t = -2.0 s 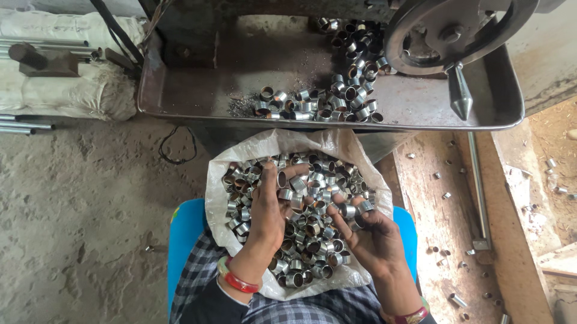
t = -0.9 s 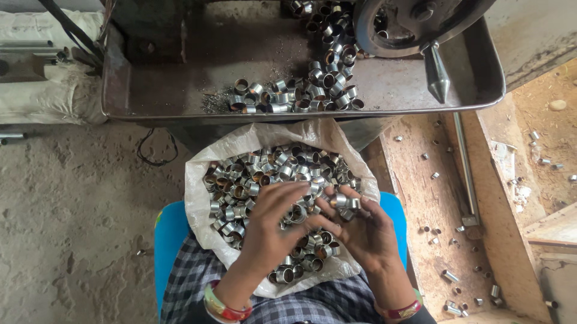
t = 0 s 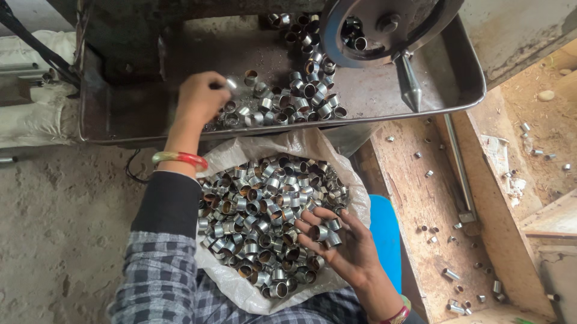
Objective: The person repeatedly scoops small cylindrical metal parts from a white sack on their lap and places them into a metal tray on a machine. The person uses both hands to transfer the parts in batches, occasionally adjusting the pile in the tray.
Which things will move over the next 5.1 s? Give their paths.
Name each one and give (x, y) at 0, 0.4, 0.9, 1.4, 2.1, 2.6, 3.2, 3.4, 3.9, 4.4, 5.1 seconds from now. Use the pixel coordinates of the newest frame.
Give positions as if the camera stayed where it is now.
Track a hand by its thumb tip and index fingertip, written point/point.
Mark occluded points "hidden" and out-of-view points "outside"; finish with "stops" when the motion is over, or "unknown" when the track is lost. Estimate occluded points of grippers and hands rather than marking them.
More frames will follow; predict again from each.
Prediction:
handful of short shiny metal sleeves: (326, 233) (317, 229) (311, 229) hidden hidden hidden hidden hidden hidden hidden hidden
few short shiny metal sleeves: (227, 86) (278, 163) (292, 206) (257, 177) (249, 217) (274, 222) (275, 223) (275, 224) (276, 225) hidden hidden
handful of short shiny metal sleeves: hidden hidden hidden hidden (342, 88) (297, 180) (297, 204) (294, 206) (311, 200) (340, 203) (330, 236)
left hand: (231, 93)/(231, 85) (278, 173)/(286, 169) (292, 219)/(293, 210) (259, 192)/(255, 171) (229, 192)/(254, 190) (262, 197)/(285, 195) (278, 220)/(289, 202) (281, 217)/(288, 204) (270, 212)/(290, 200) (291, 239)/(289, 199) (260, 94)/(267, 80)
right hand: (343, 210)/(316, 210) (335, 206)/(305, 202) (334, 203)/(300, 199) (313, 146)/(325, 110) (337, 86)/(335, 82) (306, 170)/(293, 165) (298, 200)/(288, 197) (299, 201)/(289, 192) (313, 192)/(304, 184) (348, 191)/(328, 187) (324, 223)/(316, 228)

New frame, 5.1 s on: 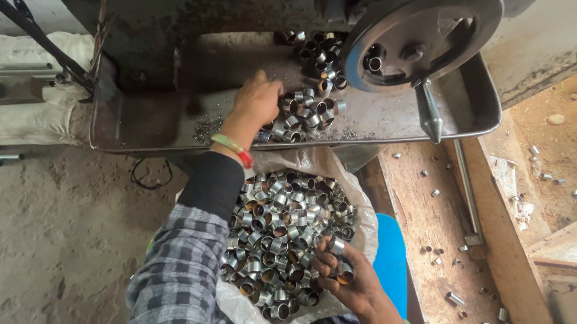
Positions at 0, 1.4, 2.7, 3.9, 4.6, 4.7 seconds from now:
handful of short shiny metal sleeves: (339, 257) (369, 245) hidden hidden hidden hidden
handful of short shiny metal sleeves: hidden (247, 131) (242, 115) (300, 252) (285, 241) (288, 241)
left hand: (272, 106)/(280, 92) (288, 216)/(283, 201) (237, 112)/(241, 97) (293, 254)/(305, 233) (273, 242)/(293, 218) (281, 249)/(298, 222)
right hand: (333, 242)/(325, 247) (368, 226)/(359, 230) (316, 240)/(321, 229) (311, 246)/(312, 234) (342, 147)/(365, 116) (334, 124)/(363, 89)

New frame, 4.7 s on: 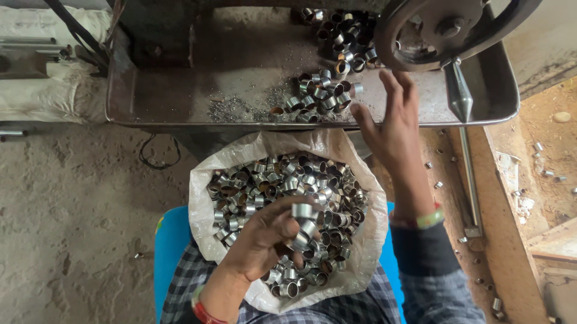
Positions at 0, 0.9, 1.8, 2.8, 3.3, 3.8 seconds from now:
handful of short shiny metal sleeves: hidden (304, 98) (299, 177) hidden hidden hidden
handful of short shiny metal sleeves: hidden (354, 99) (374, 178) hidden hidden hidden
handful of short shiny metal sleeves: hidden hidden hidden (324, 100) (306, 88) (296, 188)
left hand: (299, 229)/(313, 204) (318, 126)/(308, 91) (289, 182)/(305, 159) (327, 131)/(323, 79) (310, 88)/(312, 72) (282, 160)/(299, 162)
right hand: (352, 108)/(384, 73) (348, 90)/(357, 82) (382, 178)/(373, 159) (416, 96)/(430, 81) (409, 101)/(432, 90) (379, 111)/(374, 102)

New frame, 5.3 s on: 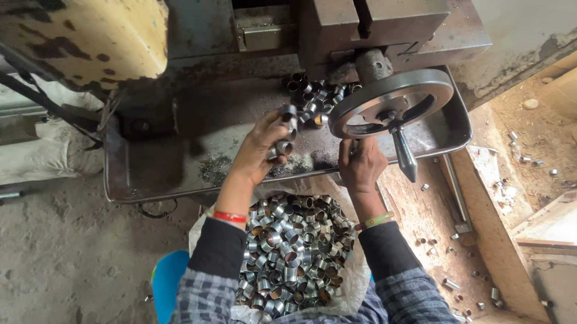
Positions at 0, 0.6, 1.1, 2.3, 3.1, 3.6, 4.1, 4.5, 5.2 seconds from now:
handful of short shiny metal sleeves: (354, 146) (372, 137) (363, 137) (307, 240) (309, 263) hidden hidden hidden hidden
handful of short shiny metal sleeves: (284, 133) (268, 193) (267, 246) (269, 267) (272, 270) hidden hidden hidden hidden
left hand: (290, 132)/(288, 114) (268, 211)/(264, 165) (262, 252)/(268, 217) (265, 275)/(282, 242) (265, 254)/(280, 239) (273, 236)/(280, 219) (283, 127)/(259, 98) (300, 89)/(289, 82) (260, 88)/(264, 97)
right hand: (348, 136)/(357, 137) (363, 129)/(365, 126) (353, 131)/(360, 127) (318, 236)/(305, 227) (330, 241)/(300, 222) (318, 157)/(335, 124) (299, 128)/(304, 102) (374, 126)/(369, 121) (376, 162)/(352, 159)

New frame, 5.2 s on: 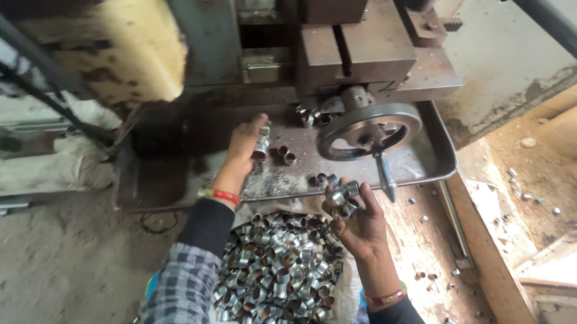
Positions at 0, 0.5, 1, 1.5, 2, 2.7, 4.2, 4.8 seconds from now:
handful of short shiny metal sleeves: (261, 142) (245, 172) (264, 263) (264, 275) (273, 282) (259, 289) (270, 284) (259, 289)
handful of short shiny metal sleeves: (342, 198) (326, 256) (324, 274) (326, 273) (320, 287) (313, 287) (296, 283) (301, 281)
left hand: (263, 118)/(267, 126) (229, 161)/(236, 153) (264, 276)/(266, 228) (264, 287)/(264, 244) (286, 286)/(280, 256) (257, 277)/(263, 263) (272, 273)/(281, 265) (252, 263)/(264, 266)
right hand: (366, 186)/(345, 182) (343, 235)/(321, 233) (339, 258)/(317, 251) (346, 252)/(314, 253) (331, 264)/(303, 264) (329, 260)/(294, 261) (310, 259)/(286, 262) (315, 258)/(290, 260)

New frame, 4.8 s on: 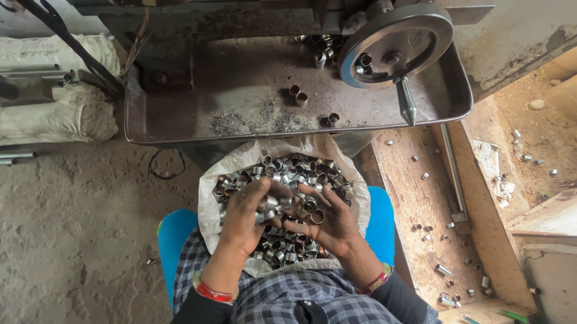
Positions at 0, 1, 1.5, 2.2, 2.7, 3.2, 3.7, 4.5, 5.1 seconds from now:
handful of short shiny metal sleeves: (273, 208) (276, 207) (286, 204) (275, 200) (266, 204) hidden hidden hidden hidden
handful of short shiny metal sleeves: (311, 209) (310, 190) hidden hidden hidden hidden hidden hidden hidden
pair of short metal sleeves: (298, 95) (298, 95) (298, 95) (298, 95) (299, 102) (274, 168) hidden hidden hidden
few short shiny metal sleeves: hidden hidden hidden (325, 56) (325, 56) (325, 56) (328, 52) (291, 168) hidden
left hand: (267, 183)/(278, 189) (251, 183)/(275, 185) (280, 198)/(295, 186) (276, 205)/(278, 177) (266, 207)/(276, 189) (252, 181)/(274, 183) (284, 198)/(283, 186) (276, 180)/(286, 173) (305, 203)/(308, 189)
right hand: (327, 187)/(300, 190) (315, 205)/(308, 187) (344, 155)/(336, 152) (312, 123)/(331, 83) (294, 111)/(296, 92) (277, 180)/(274, 157) (304, 93)/(310, 58) (300, 171)/(291, 158) (359, 115)/(359, 105)

